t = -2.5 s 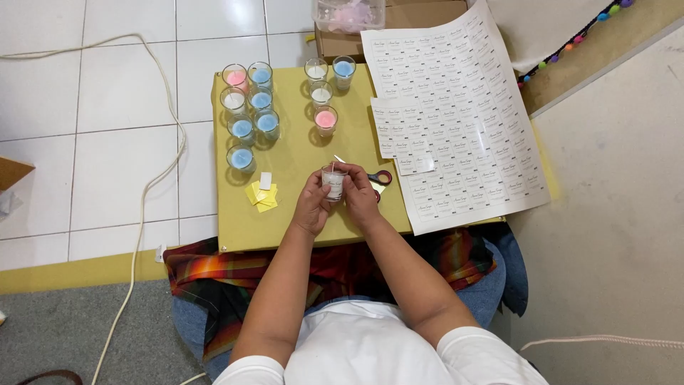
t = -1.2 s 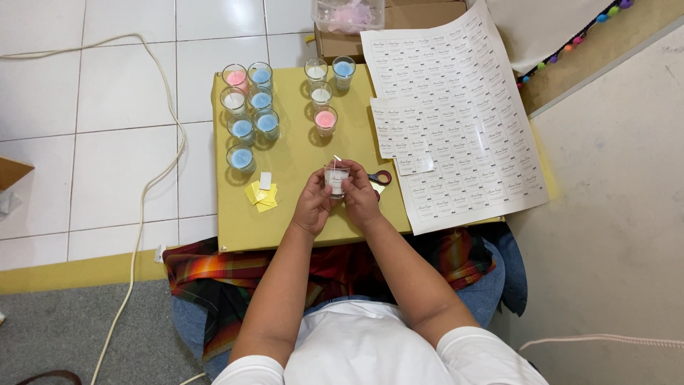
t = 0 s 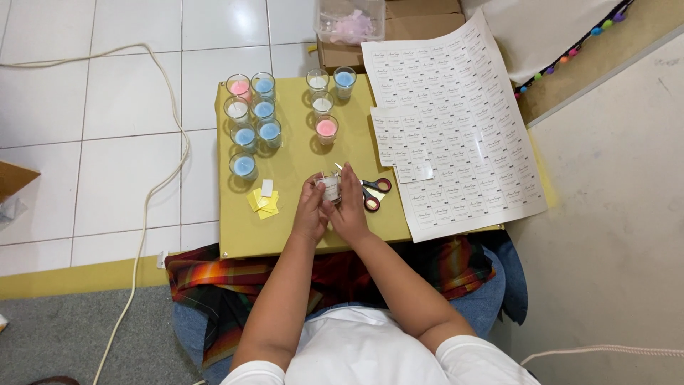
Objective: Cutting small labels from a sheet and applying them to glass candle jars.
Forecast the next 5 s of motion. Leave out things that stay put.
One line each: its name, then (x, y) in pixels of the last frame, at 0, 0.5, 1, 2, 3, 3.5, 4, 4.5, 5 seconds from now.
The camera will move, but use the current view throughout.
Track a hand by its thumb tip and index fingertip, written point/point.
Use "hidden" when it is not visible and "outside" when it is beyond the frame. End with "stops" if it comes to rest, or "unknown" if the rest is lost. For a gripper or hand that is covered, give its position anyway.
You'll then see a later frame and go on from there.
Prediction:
white candle in glass jar: (329, 188) (329, 185) (328, 179) (353, 109) stops
white candle in glass jar: (322, 105) (322, 105) (322, 105) (322, 105) (323, 102) (320, 107) (319, 106) (319, 108) (324, 183)
left hand: (322, 182)/(321, 175) (319, 176)/(321, 165) (315, 175)/(315, 168) (345, 128)/(340, 103) (345, 121)/(333, 101) (329, 119)/(308, 100) (331, 115)/(311, 97) (330, 119)/(304, 97) (332, 181)/(320, 165)
right hand: (322, 202)/(343, 167) (318, 211)/(326, 173) (317, 214)/(320, 178) (347, 125)/(362, 96) (345, 123)/(358, 93) (344, 135)/(342, 112) (335, 135)/(328, 107) (344, 147)/(336, 107) (367, 200)/(369, 193)

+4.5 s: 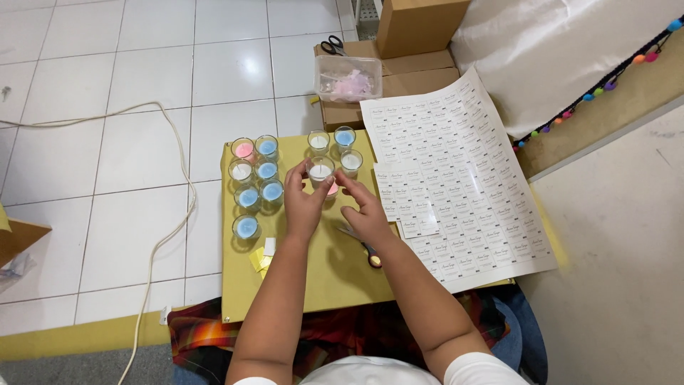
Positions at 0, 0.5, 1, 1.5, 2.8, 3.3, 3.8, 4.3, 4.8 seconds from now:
white candle in glass jar: (321, 173) (328, 241) (329, 243) (328, 244) (333, 246) (332, 246) (332, 243) (334, 240) (318, 191)
scissors with red and black handles: (364, 245) (361, 238) (364, 236) (368, 236) (358, 247) (360, 242) (362, 231) (357, 234) (360, 236)
left hand: (331, 181)/(307, 160) (336, 238)/(324, 222) (336, 245)/(325, 228) (334, 246)/(324, 229) (343, 252)/(330, 232) (342, 253)/(328, 231) (341, 251)/(327, 230) (343, 249)/(326, 226) (326, 203)/(303, 183)
right hand: (346, 209)/(338, 171) (371, 256)/(373, 248) (370, 259)/(384, 244) (375, 260)/(384, 251) (369, 272)/(377, 254) (370, 266)/(377, 254) (375, 251)/(382, 235) (358, 246)/(358, 226) (325, 205)/(328, 180)

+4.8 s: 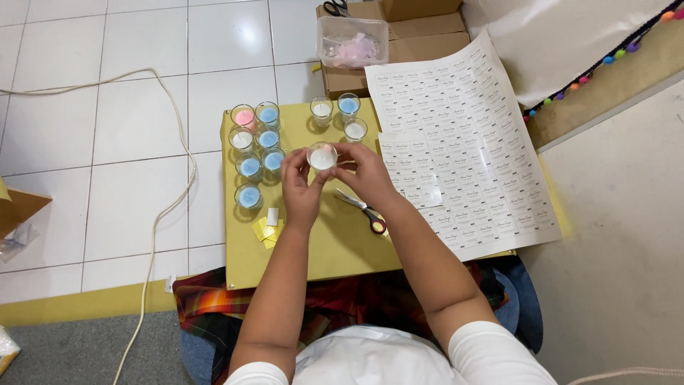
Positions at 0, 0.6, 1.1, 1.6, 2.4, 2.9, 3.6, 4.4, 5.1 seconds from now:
white candle in glass jar: (322, 159) (324, 130) stops
white candle in glass jar: (322, 111) (322, 111) (322, 111) (322, 111) (313, 100) (324, 178) (331, 215) stops
left hand: (330, 171)/(307, 150) (305, 128)/(311, 122) (306, 126)/(316, 127) (305, 115)/(308, 121) (303, 112)/(300, 99) (333, 186)/(307, 161) (332, 210)/(324, 199) (330, 213)/(325, 202) (336, 216)/(328, 202)
right hand: (329, 173)/(332, 147) (333, 139)/(332, 117) (342, 137)/(334, 126) (346, 124)/(332, 112) (335, 116)/(324, 101) (334, 179)/(337, 177) (380, 216)/(379, 209) (380, 228)/(387, 219) (367, 242)/(365, 220)

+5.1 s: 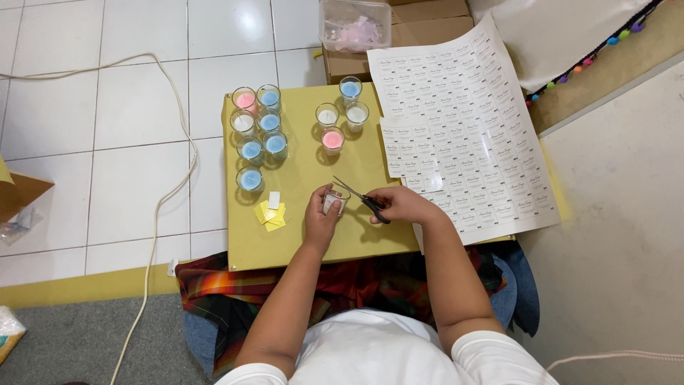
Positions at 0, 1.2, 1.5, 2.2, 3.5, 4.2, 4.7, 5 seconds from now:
white candle in glass jar: (335, 202) (337, 202) (337, 200) (336, 199) (322, 183) (313, 97) (320, 83) (323, 89)
left hand: (338, 200)/(330, 186) (340, 203)/(332, 188) (339, 204)/(330, 187) (342, 205)/(329, 187) (317, 178)/(311, 167) (296, 93)/(299, 85) (301, 78)/(306, 80) (302, 81)/(310, 87)
right hand: (368, 224)/(366, 204) (371, 218)/(366, 194) (386, 202)/(384, 186) (380, 199)/(380, 191) (331, 176)/(326, 160) (317, 115)/(318, 79) (329, 95)/(324, 71) (331, 100)/(326, 77)

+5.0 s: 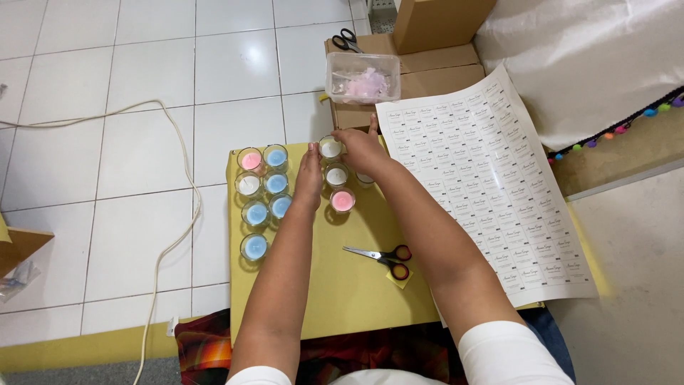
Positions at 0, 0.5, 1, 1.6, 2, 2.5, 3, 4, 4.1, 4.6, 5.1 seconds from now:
pink candle in glass jar: (342, 201) (342, 201) (342, 201) (340, 202) (339, 202) (335, 211) (337, 216) (336, 216) (339, 216) (330, 215) (338, 212)
left hand: (309, 145)/(317, 145) (313, 146)/(318, 148) (330, 207)/(314, 185) (347, 219)/(329, 198) (347, 214)/(330, 199) (334, 216)/(331, 204) (331, 214)/(331, 209) (316, 213)/(327, 217) (329, 218)/(329, 212) (334, 219)/(326, 208) (351, 225)/(327, 201)
right hand: (339, 157)/(334, 134) (341, 158)/(333, 134) (370, 201)/(365, 177) (348, 228)/(349, 203) (351, 228)/(349, 205) (352, 236)/(345, 202) (349, 237)/(345, 202) (349, 237)/(344, 205) (350, 238)/(348, 203) (347, 239)/(339, 208) (350, 237)/(351, 205)

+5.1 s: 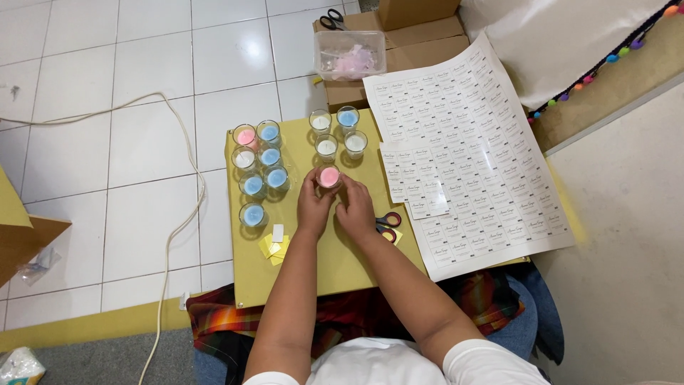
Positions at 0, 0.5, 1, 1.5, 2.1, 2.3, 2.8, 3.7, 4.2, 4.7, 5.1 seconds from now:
scissors with red and black handles: (381, 222) (381, 222) (381, 222) (381, 222) (381, 222) (381, 222) (381, 222) (381, 222) (381, 222) (381, 222) (343, 224)
small cut piece of label sheet: (414, 179) (414, 179) (414, 179) (414, 179) (414, 179) (414, 179) (367, 216) (344, 224) (372, 214) (391, 196) (395, 195)
left hand: (341, 190)/(319, 170) (338, 186)/(321, 169) (338, 187)/(319, 169) (333, 186)/(329, 180) (364, 227)/(364, 224) (361, 229)/(362, 226) (349, 235)/(339, 217) (322, 241)/(326, 228) (335, 240)/(323, 218) (360, 254)/(338, 223) (347, 232)/(341, 225)
right hand: (343, 204)/(342, 174) (340, 204)/(344, 170) (342, 205)/(344, 168) (352, 189)/(350, 179) (390, 210)/(388, 205) (391, 214)/(393, 199) (350, 264)/(348, 240) (377, 242)/(379, 219) (389, 236)/(415, 202) (385, 234)/(393, 209) (376, 236)/(394, 207)

